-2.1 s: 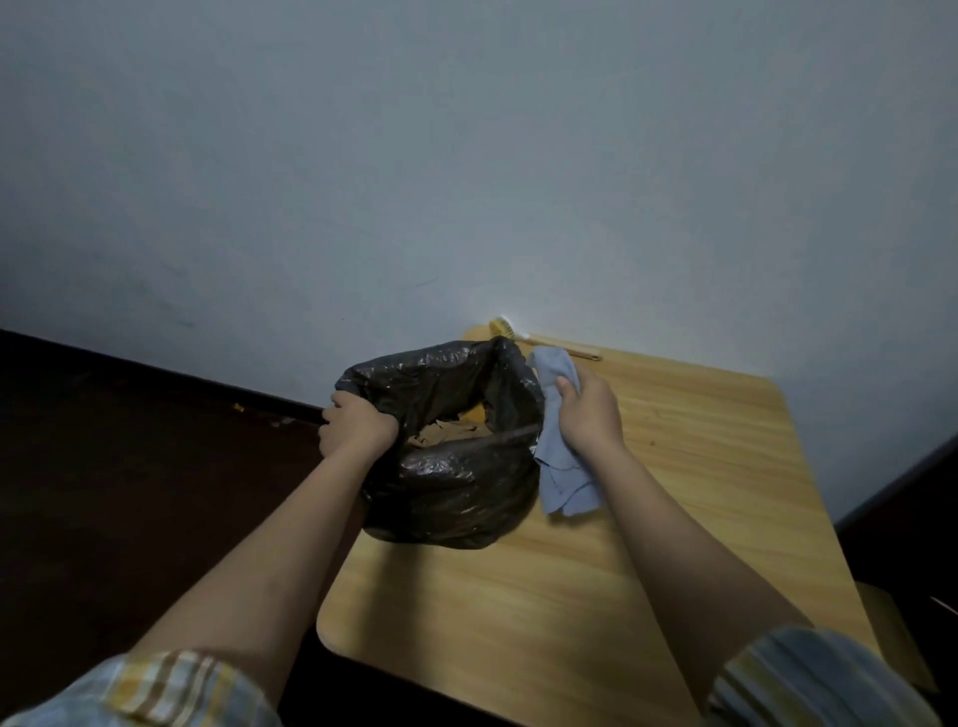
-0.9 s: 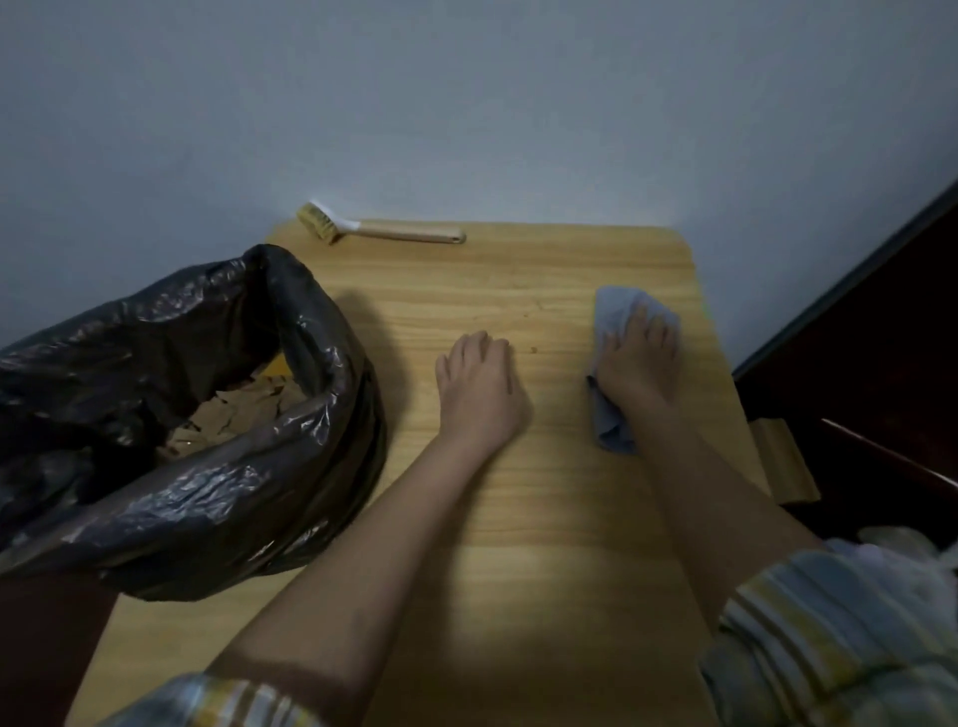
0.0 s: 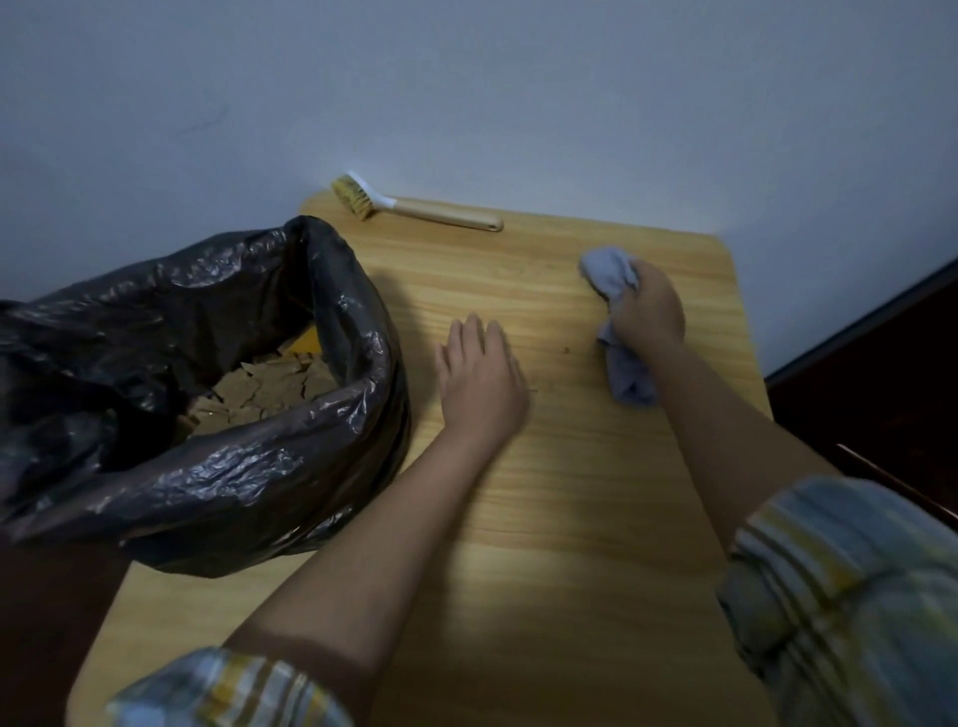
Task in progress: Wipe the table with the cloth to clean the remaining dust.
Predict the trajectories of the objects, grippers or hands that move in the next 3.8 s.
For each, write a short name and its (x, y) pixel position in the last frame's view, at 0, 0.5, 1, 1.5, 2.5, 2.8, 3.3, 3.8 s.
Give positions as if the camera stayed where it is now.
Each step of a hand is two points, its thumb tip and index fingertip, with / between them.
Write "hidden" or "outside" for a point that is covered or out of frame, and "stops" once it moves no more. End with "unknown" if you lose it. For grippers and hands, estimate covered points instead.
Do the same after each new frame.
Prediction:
light blue cloth: (620, 327) (581, 312) (589, 263) (548, 279) (546, 291) (540, 356) (580, 383) (580, 383)
wooden-handled scrub brush: (416, 208) (416, 208) (412, 213) (381, 194) (343, 187) (373, 197) (567, 211) (651, 234)
left hand: (506, 353)/(489, 314) (524, 325)/(510, 272) (499, 202)/(506, 200) (500, 197)/(501, 195) (473, 171)/(483, 180) (511, 186)/(518, 197) (701, 174)/(708, 174) (598, 223)/(614, 213)
right hand: (626, 284)/(631, 261) (554, 287)/(545, 264) (595, 217)/(576, 197) (528, 245)/(501, 228) (530, 256)/(499, 240) (515, 355)/(484, 336) (637, 231)/(635, 220) (681, 229)/(674, 249)

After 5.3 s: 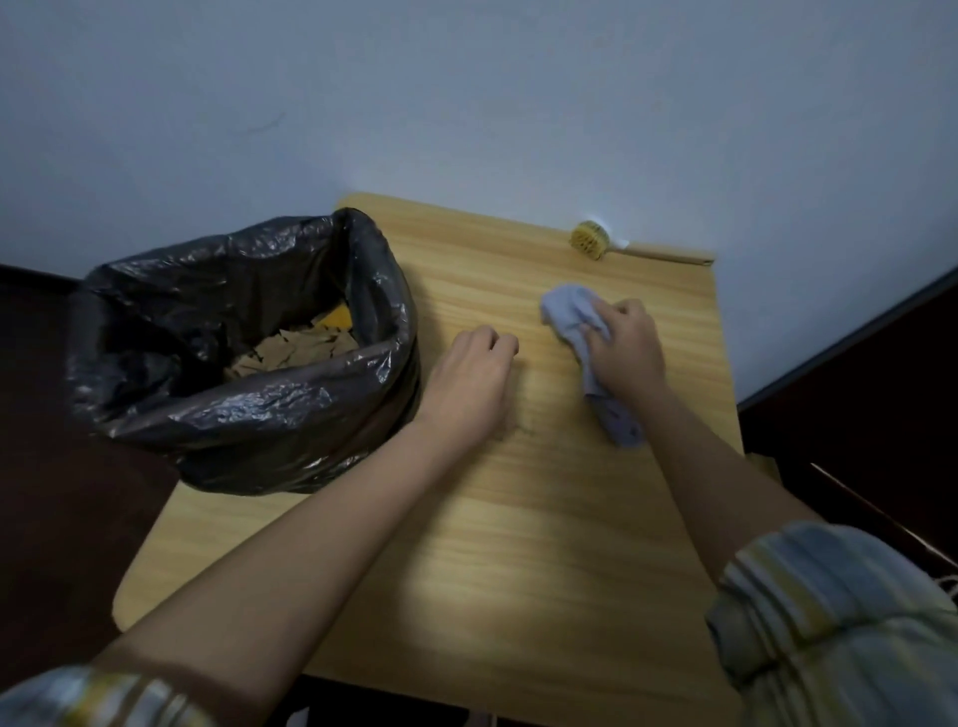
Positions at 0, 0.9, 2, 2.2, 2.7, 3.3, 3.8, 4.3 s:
trash bin with black liner: (254, 357) (290, 331) (320, 295) (256, 291) (214, 344) (256, 407) (295, 398) (300, 386)
light blue cloth: (591, 360) (588, 457) (510, 470) (511, 484) (394, 417) (466, 364) (438, 280) (371, 268)
left hand: (491, 376)/(509, 341) (374, 348)/(390, 309) (8, 331)/(13, 325) outside (9, 396)/outside (118, 422)/(92, 429) (187, 370)/(175, 373) (206, 353)/(193, 352)
right hand: (594, 324)/(596, 305) (595, 441)/(608, 417) (517, 422)/(544, 399) (512, 452)/(547, 429) (382, 387)/(396, 350) (462, 326)/(476, 301) (433, 243)/(435, 214) (331, 243)/(320, 224)

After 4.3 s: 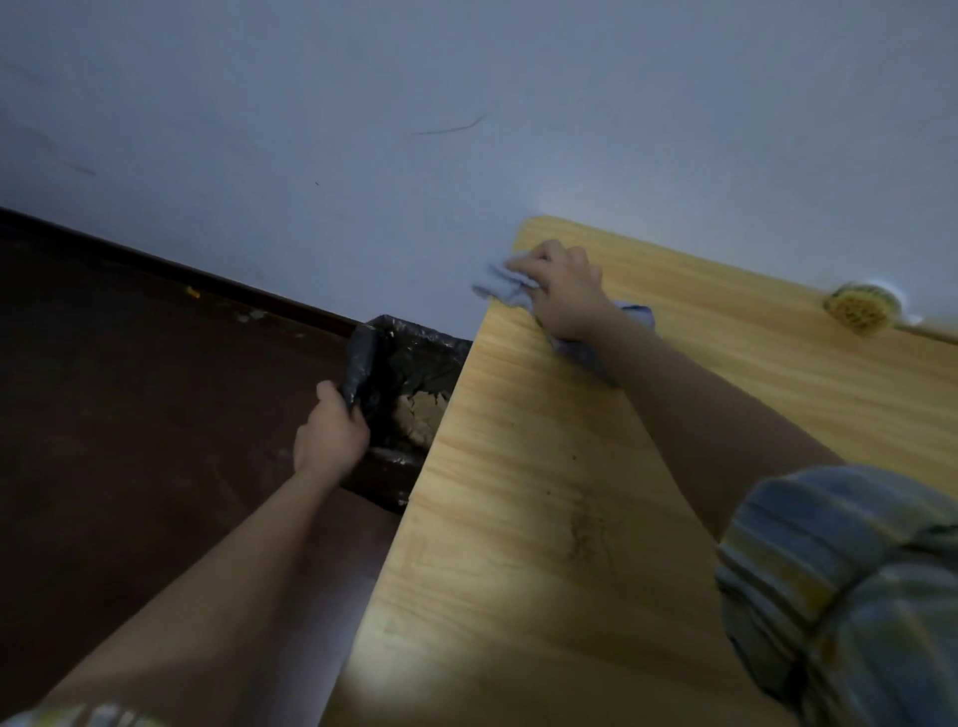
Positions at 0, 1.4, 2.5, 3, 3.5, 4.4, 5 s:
trash bin with black liner: (401, 408) (373, 451) (336, 492) (365, 464) (321, 524) outside outside
light blue cloth: (561, 318) (565, 471) (432, 489) (567, 440) (489, 513) outside outside
left hand: (354, 404)/(338, 399) (311, 464)/(295, 455) (268, 491)/(255, 485) (285, 469)/(271, 464) (233, 538)/(217, 531) outside outside
right hand: (520, 283)/(505, 257) (537, 440)/(508, 419) (400, 451)/(409, 393) (565, 380)/(567, 341) (463, 459)/(436, 422) outside outside/(491, 656)

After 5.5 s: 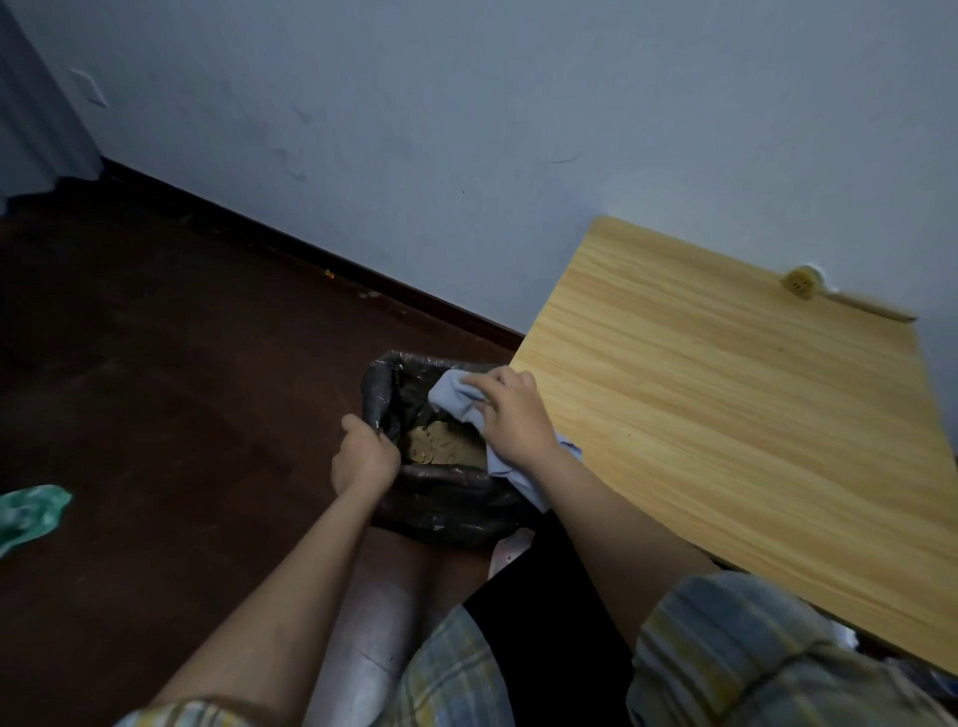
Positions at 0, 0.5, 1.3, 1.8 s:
trash bin with black liner: (443, 453) (370, 379) (600, 229) (672, 235)
light blue cloth: (497, 435) (447, 363) (725, 226) (821, 253)
left hand: (374, 432)/(359, 432) (296, 369)/(268, 362) (530, 188)/(504, 182) (613, 189)/(595, 191)
right hand: (481, 399)/(466, 376) (439, 318)/(426, 296) (737, 179)/(731, 165) (822, 222)/(817, 210)

